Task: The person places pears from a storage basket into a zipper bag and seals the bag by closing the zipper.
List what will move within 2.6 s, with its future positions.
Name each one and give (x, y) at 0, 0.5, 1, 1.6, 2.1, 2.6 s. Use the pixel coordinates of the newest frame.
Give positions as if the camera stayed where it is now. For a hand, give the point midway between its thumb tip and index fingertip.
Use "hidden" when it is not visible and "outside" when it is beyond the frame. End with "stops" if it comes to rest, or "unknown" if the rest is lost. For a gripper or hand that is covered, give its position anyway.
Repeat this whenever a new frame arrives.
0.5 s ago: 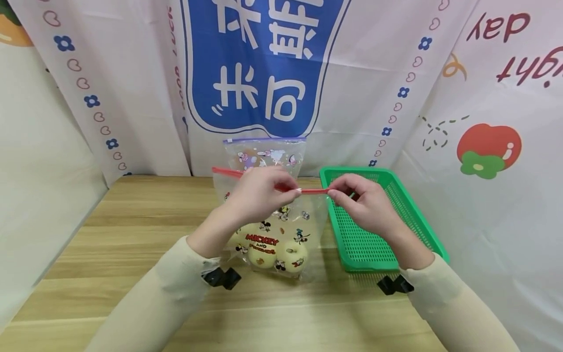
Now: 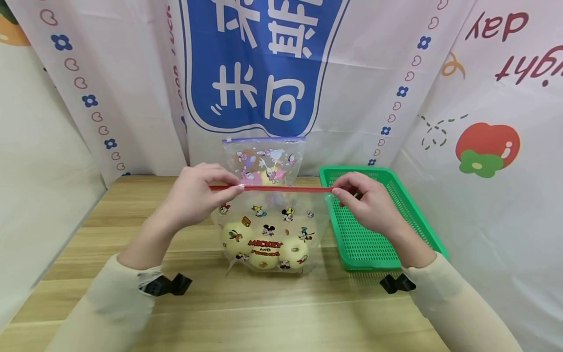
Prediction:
red-zipper Mickey bag with pears: (269, 229) (268, 229) (267, 227) (267, 220) (269, 193) (269, 190)
left hand: (235, 189) (201, 190) (196, 197) (199, 184) (211, 158) (216, 152)
right hand: (325, 191) (326, 191) (324, 190) (319, 192) (314, 166) (302, 160)

